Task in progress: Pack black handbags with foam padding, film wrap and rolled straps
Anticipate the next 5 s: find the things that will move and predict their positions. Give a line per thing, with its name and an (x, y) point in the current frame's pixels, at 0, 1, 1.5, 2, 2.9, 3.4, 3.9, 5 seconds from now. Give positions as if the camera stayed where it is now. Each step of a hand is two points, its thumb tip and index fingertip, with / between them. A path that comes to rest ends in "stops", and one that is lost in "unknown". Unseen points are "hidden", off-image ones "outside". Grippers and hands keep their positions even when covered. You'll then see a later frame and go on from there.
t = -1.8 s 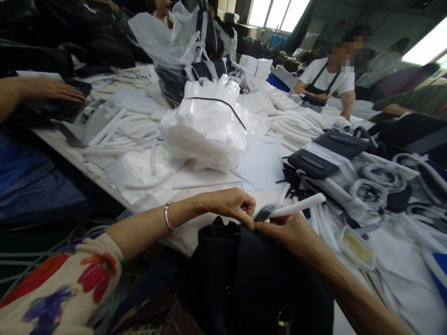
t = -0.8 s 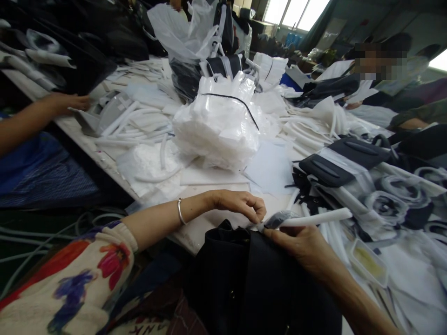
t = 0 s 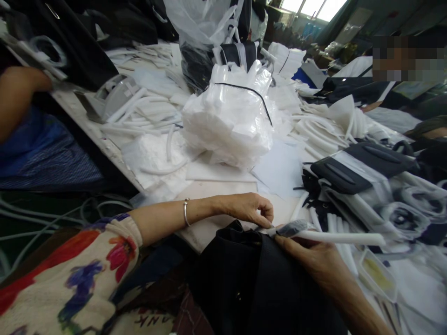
black handbag with gold buckle: (269, 291) (267, 291) (261, 289) (266, 296) (274, 297) (270, 295) (274, 302) (276, 302)
white foam handle sleeve: (325, 236) (325, 237) (313, 224) (311, 222) (304, 219) (302, 215) (323, 231) (314, 226)
left hand: (269, 230)/(267, 226) (268, 227)/(268, 228) (278, 217)/(286, 222) (270, 220)/(262, 223) (286, 223)/(291, 214) (284, 218)/(298, 212) (314, 234)/(318, 236) (305, 239)/(296, 233)
right hand: (276, 233)/(276, 233) (275, 234)/(275, 235) (273, 231)/(273, 235) (273, 225)/(269, 229) (325, 230)/(321, 231) (306, 226)/(315, 222) (330, 249)/(316, 235) (328, 254)/(310, 232)

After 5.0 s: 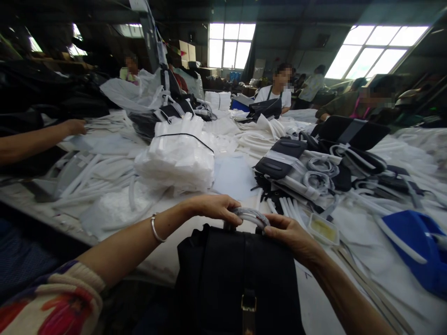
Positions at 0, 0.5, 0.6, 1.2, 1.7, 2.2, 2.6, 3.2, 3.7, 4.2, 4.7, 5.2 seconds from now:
black handbag with gold buckle: (239, 288) (234, 263) (231, 255) (228, 249) (230, 250) (231, 250) (234, 257) (241, 283) (245, 303) (242, 288) (243, 291) (241, 300)
white foam handle sleeve: (251, 213) (253, 213) (251, 214) (250, 217) (260, 224) (252, 223) (245, 222) (242, 216) (245, 218) (241, 219) (242, 219) (237, 216)
left hand: (244, 225)/(242, 224) (243, 222)/(240, 222) (244, 225)/(243, 224) (243, 230)/(245, 225) (254, 225)/(260, 222) (262, 228)/(265, 233) (266, 227)/(255, 226) (268, 235)/(261, 226) (271, 235)/(262, 234) (271, 227)/(259, 226) (271, 227)/(259, 226) (264, 226)/(260, 227)
right hand: (263, 229)/(256, 219) (257, 224)/(255, 223) (258, 226)/(255, 228) (256, 232)/(253, 231) (253, 230)/(253, 231) (267, 224)/(257, 238) (267, 224)/(260, 227) (271, 230)/(267, 229) (277, 232)/(272, 231) (296, 225)/(290, 224) (345, 278)/(337, 273) (343, 266)/(332, 254)

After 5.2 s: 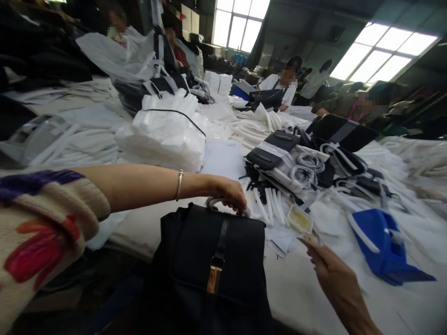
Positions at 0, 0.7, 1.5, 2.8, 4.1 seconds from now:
black handbag with gold buckle: (213, 274) (213, 266) (213, 266) (208, 245) (210, 238)
left hand: (245, 211)/(240, 212) (245, 211)/(238, 209) (247, 209)/(243, 210) (243, 205)/(236, 202) (243, 208)/(238, 203)
right hand: (310, 249)/(303, 239) (250, 211)/(245, 215) (247, 210)/(244, 199) (235, 210)/(232, 206) (249, 206)/(259, 189)

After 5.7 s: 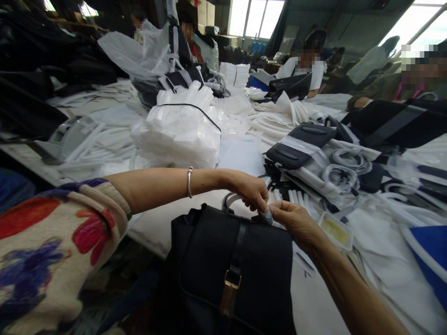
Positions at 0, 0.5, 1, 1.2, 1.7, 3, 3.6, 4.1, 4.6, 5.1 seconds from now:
black handbag with gold buckle: (230, 276) (228, 277) (228, 279) (228, 278) (227, 274) (223, 236) (223, 238) (221, 236) (219, 234) (230, 264)
white foam handle sleeve: (236, 195) (235, 197) (234, 198) (234, 198) (228, 204) hidden (229, 195) (235, 198) (241, 202) (240, 205)
left hand: (269, 218)/(258, 213) (268, 216)/(258, 213) (266, 217)/(259, 215) (265, 217)/(259, 215) (267, 217)/(262, 214) (262, 220)/(271, 217) (260, 220)/(267, 216) (258, 215)/(265, 217) (266, 219)/(254, 217) (268, 222)/(263, 221)
right hand: (267, 206)/(267, 213) (269, 206)/(267, 215) (268, 212)/(264, 214) (268, 207)/(268, 212) (266, 218)/(269, 212) (267, 215)/(264, 212) (267, 215)/(263, 214) (259, 215)/(260, 214) (267, 219)/(261, 218) (272, 221)/(268, 221)

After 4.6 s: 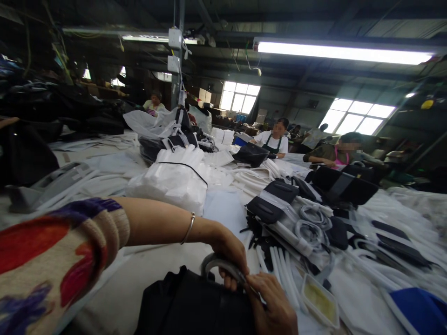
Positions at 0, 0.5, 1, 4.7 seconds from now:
black handbag with gold buckle: (197, 309) outside outside outside
white foam handle sleeve: (223, 262) (222, 266) (215, 272) (219, 262)
left hand: (248, 284)/(236, 281) (249, 287)/(245, 287) (254, 296)/(248, 291) (252, 287)/(250, 276)
right hand: (249, 284)/(242, 282) (252, 285)/(249, 286) (251, 284)/(253, 281) unknown

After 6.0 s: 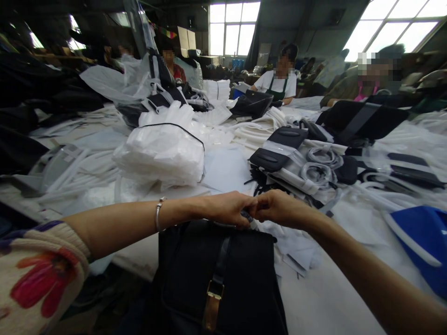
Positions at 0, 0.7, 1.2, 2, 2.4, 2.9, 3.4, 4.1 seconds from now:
black handbag with gold buckle: (218, 284) (216, 266) (216, 278) (216, 276) (218, 279) (223, 280) (224, 292) (220, 293)
white foam handle sleeve: (246, 215) (254, 223) (218, 211) (225, 202) (224, 204) (232, 202) stops
left hand: (244, 227)/(251, 220) (246, 227)/(249, 224) (248, 225)/(253, 220) (251, 217)/(248, 216) (255, 215)/(252, 215) (224, 218)/(228, 209) (213, 220)/(220, 213) (223, 206)/(230, 208)
right hand: (259, 218)/(254, 220) (247, 222)/(243, 214) (273, 210)/(272, 203) (243, 219)/(251, 219) (251, 213)/(258, 217) (235, 211)/(239, 195) (238, 207)/(240, 211) (238, 206)/(238, 208)

